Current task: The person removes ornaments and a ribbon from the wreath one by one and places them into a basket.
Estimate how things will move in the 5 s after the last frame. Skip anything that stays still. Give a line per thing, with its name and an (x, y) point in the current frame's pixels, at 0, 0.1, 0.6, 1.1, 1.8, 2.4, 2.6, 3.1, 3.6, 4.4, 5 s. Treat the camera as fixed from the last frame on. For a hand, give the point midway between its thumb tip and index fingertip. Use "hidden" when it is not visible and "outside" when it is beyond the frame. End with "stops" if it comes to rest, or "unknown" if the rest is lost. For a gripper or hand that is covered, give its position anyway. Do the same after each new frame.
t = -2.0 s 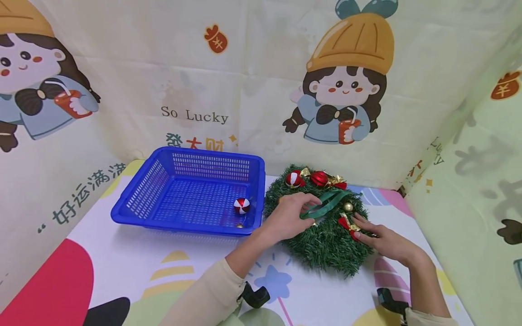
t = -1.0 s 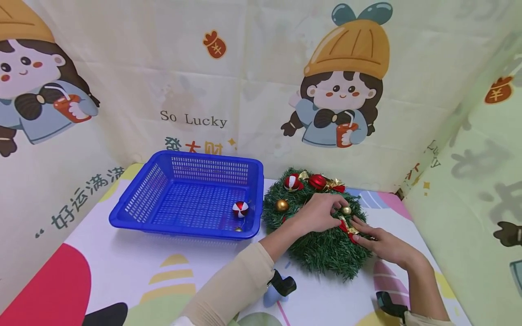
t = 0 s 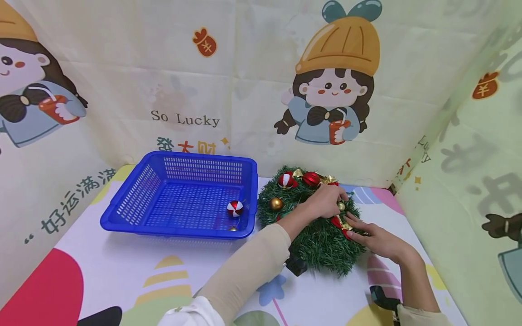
small pale gold ball ornament: (341, 206) (341, 206) (341, 207) (340, 208) (341, 206) (336, 204) (334, 205) (333, 205) (329, 211) (308, 207) (273, 196)
left hand: (345, 207) (345, 207) (345, 207) (343, 208) (344, 206) (340, 204) (339, 205) (337, 206) (333, 213) (311, 210) (273, 198)

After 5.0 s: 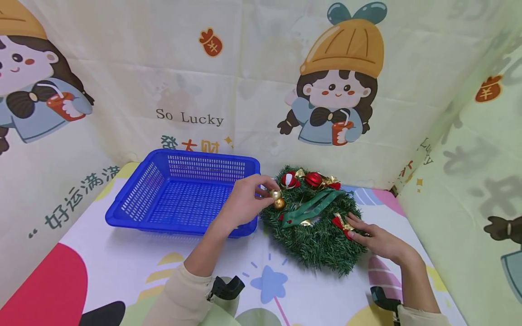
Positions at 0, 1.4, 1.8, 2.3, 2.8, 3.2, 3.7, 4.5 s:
small pale gold ball ornament: (276, 195) (242, 201) (238, 205) (241, 209) (236, 220) stops
left hand: (276, 197) (241, 203) (238, 207) (242, 211) (243, 211) (243, 210) (245, 203) (258, 189)

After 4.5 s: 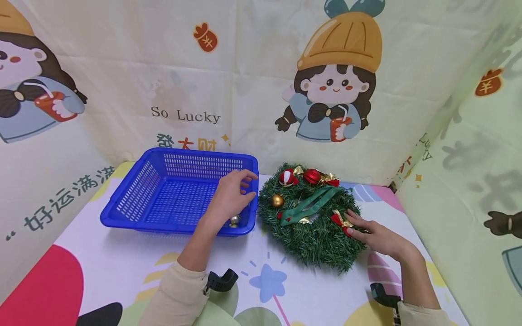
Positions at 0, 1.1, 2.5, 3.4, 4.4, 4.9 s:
orange-gold ball ornament: (277, 201) (277, 201) (280, 203) (280, 202) (268, 197) (259, 194)
left hand: (256, 187) (283, 197) (282, 206) (282, 205) (270, 200) (263, 196)

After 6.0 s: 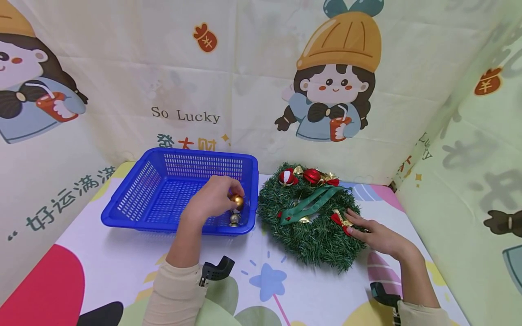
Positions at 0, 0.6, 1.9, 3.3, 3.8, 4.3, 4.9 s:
orange-gold ball ornament: (237, 201) (230, 216) (223, 224) (223, 224) (223, 224) (223, 224) hidden
left hand: (239, 203) (230, 216) (229, 222) (239, 201) (244, 185) (253, 179) (272, 176)

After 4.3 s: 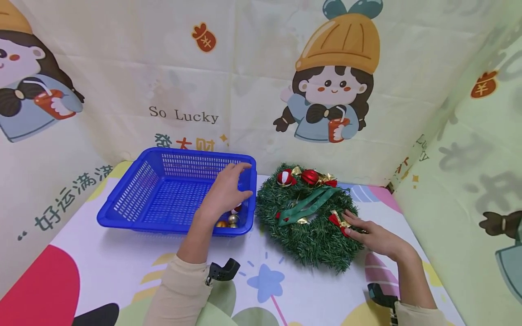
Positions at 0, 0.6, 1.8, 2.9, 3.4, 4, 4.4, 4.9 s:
left hand: (251, 179) (270, 176) (286, 176) (284, 182) (285, 183) (287, 181) (287, 177) (282, 178)

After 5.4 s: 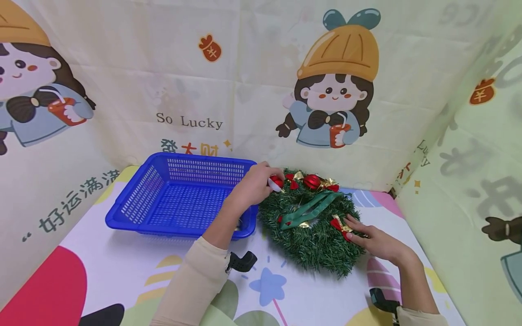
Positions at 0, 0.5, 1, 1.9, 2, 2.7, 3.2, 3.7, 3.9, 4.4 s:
red and white striped ball ornament: (275, 184) (259, 185) (237, 188) (220, 197) (220, 197) (219, 204) (219, 208) (221, 211) stops
left hand: (277, 185) (261, 187) (239, 191) (219, 201) (219, 202) (219, 208) (221, 211) stops

